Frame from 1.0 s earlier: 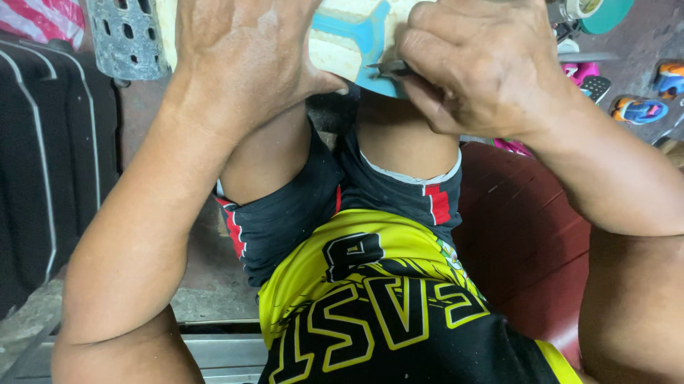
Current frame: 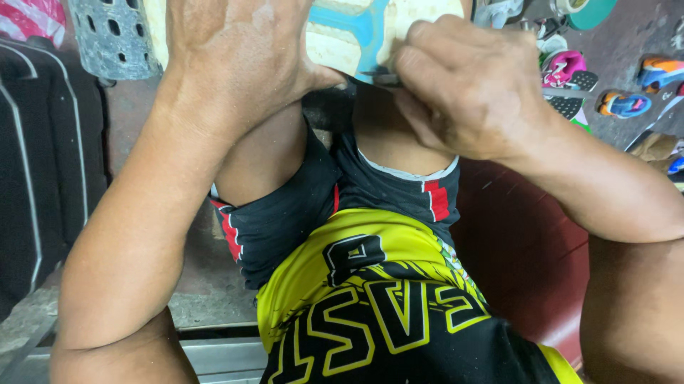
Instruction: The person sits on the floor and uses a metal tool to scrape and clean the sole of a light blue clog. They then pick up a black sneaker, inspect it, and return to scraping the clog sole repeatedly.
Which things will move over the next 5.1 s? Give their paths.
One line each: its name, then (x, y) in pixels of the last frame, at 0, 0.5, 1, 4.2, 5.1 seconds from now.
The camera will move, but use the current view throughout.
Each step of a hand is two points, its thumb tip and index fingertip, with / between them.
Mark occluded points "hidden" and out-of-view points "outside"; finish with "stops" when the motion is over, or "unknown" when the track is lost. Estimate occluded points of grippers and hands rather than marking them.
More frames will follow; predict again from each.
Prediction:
sneaker with cream and blue sole: (321, 23) (322, 19) (324, 14) outside outside
metal scraping knife: (387, 77) (404, 77) (478, 5) hidden hidden
right hand: (405, 81)/(417, 59) (428, 86)/(436, 71) (481, 27)/(492, 6) (474, 24)/(480, 24) (431, 73)/(444, 67)

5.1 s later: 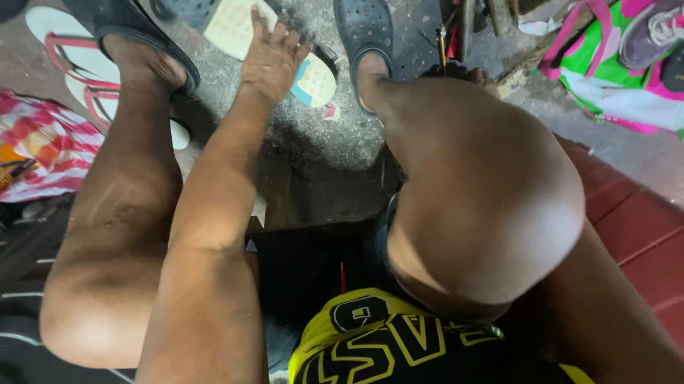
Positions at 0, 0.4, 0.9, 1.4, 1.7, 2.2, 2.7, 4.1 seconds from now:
sneaker with cream and blue sole: (262, 48) (270, 35) stops
small round metal tool bit: hidden hidden hidden hidden (434, 33) (404, 20) (397, 21) outside
left hand: (288, 65)/(310, 36) (326, 107)/(314, 48) (297, 52)/(293, 71) (361, 39)/(355, 41) (427, 25)/(419, 4) (401, 10)/(399, 0) (391, 34)/(393, 6) outside
right hand: (453, 70)/(471, 55) (449, 81)/(461, 70) (457, 95)/(458, 91) (414, 95)/(423, 89) (420, 50)/(427, 47) (414, 22)/(409, 21) (403, 22)/(396, 21) outside

